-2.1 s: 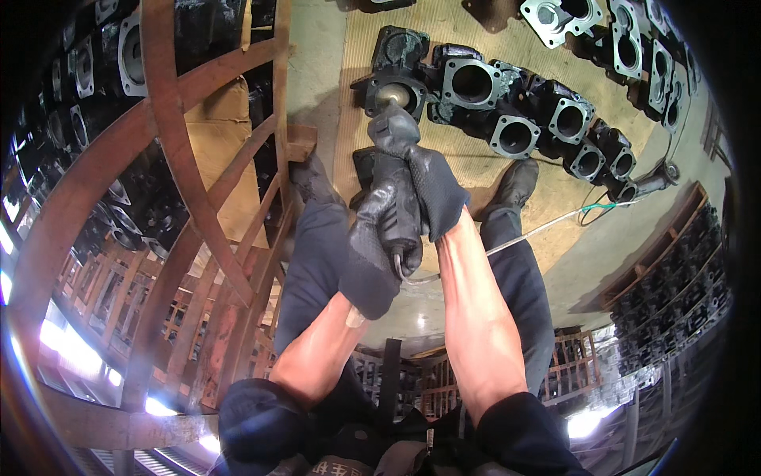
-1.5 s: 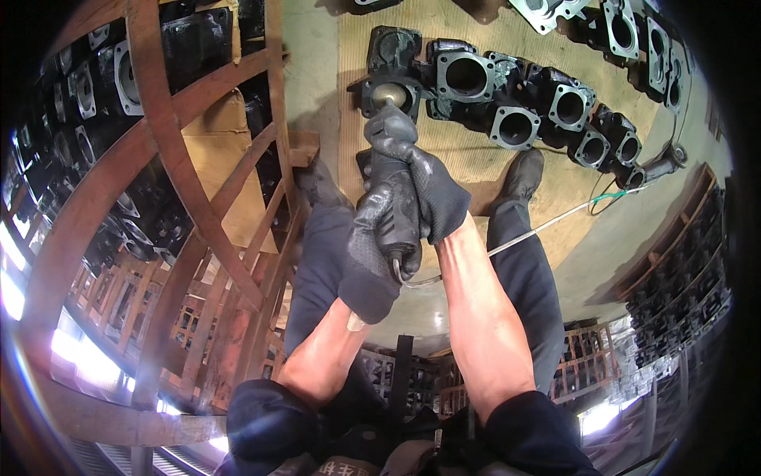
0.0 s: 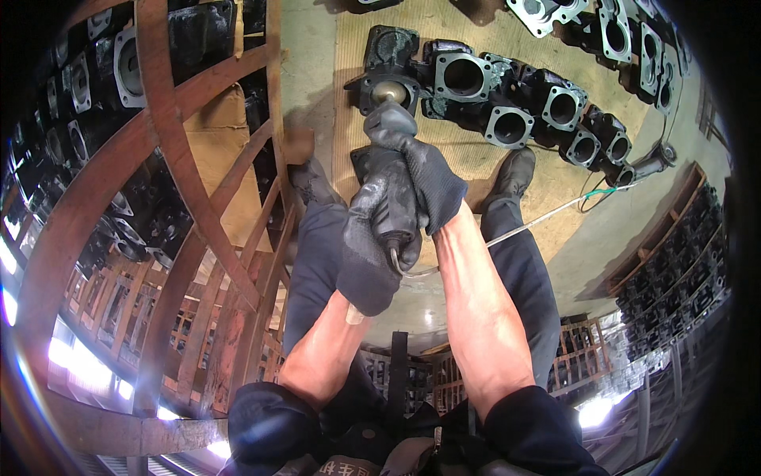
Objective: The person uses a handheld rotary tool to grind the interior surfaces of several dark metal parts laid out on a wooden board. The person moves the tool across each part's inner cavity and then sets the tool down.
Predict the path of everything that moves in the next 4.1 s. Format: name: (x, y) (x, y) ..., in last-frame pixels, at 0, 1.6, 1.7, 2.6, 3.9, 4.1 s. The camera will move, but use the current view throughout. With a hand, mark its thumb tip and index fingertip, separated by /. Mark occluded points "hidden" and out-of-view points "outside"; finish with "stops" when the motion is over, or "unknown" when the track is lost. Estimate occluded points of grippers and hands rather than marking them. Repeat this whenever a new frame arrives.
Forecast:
gray handheld rotary grinder: (394, 181) (396, 166) (396, 164) (397, 184) (399, 175) (396, 184)
left hand: (368, 183)/(395, 187) (380, 162)/(408, 163) (379, 161)/(407, 162) (369, 187)/(409, 196) (370, 178)/(406, 186) (370, 189)/(402, 193)
right hand: (383, 141)/(375, 148) (386, 123)/(376, 129) (386, 123)/(376, 129) (390, 144)/(381, 155) (389, 136)/(381, 146) (388, 143)/(379, 155)

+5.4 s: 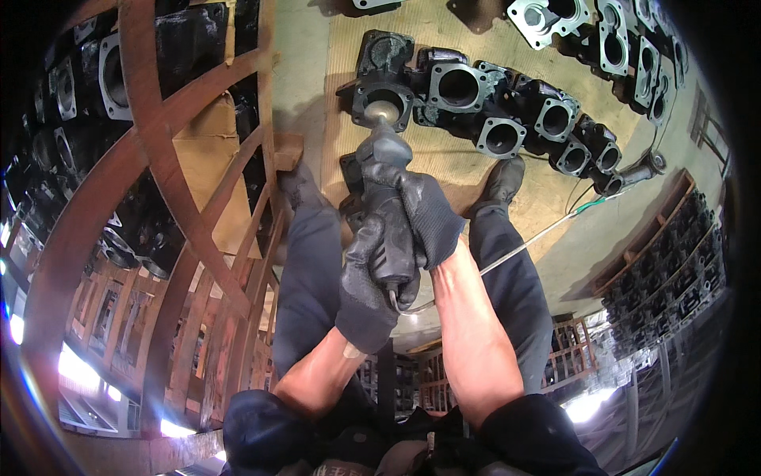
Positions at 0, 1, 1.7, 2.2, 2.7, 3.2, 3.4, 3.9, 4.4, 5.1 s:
gray handheld rotary grinder: (388, 208) (385, 197) (387, 196) (420, 225) (457, 283) (469, 264) (479, 271) (477, 285) (443, 282) (429, 271)
dark metal flanged casting: (352, 181) (352, 181) (352, 181) (352, 181) (352, 181) (367, 190) (376, 195) (406, 177) stops
left hand: (360, 222)/(395, 226) (362, 207)/(390, 214) (362, 204)/(390, 206) (410, 246)/(430, 243) (447, 302)/(459, 292) (353, 207)/(343, 194) (368, 208)/(363, 197) (394, 194)/(382, 182) (454, 306)/(454, 293) (435, 285)/(442, 285)
right hand: (381, 173)/(372, 184) (378, 159)/(369, 171) (378, 157)/(368, 168) (415, 191)/(401, 197) (455, 268)/(442, 266) (467, 265)/(455, 253) (480, 274)/(469, 261) (476, 287)/(469, 270) (439, 274)/(432, 272) (423, 253)/(418, 256)

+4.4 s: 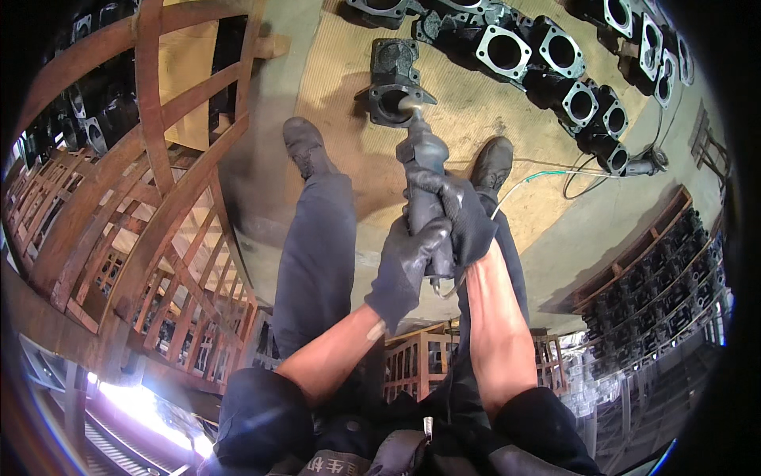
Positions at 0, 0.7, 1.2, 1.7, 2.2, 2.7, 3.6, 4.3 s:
gray handheld rotary grinder: (426, 196) (406, 188) (402, 176) (403, 186) (400, 179) (400, 180) (399, 177) (398, 165)
left hand: (438, 227)/(437, 219) (413, 203)/(422, 211) (409, 180)/(415, 203) (407, 195)/(416, 216) (402, 187)/(413, 207) (398, 192)/(411, 209) (391, 186)/(403, 193) (393, 171)/(410, 181)
right hand: (422, 180)/(411, 184) (401, 160)/(395, 172) (397, 146)/(386, 158) (395, 153)/(384, 166) (393, 148)/(382, 160) (391, 152)/(384, 164) (391, 147)/(385, 160) (394, 138)/(386, 150)

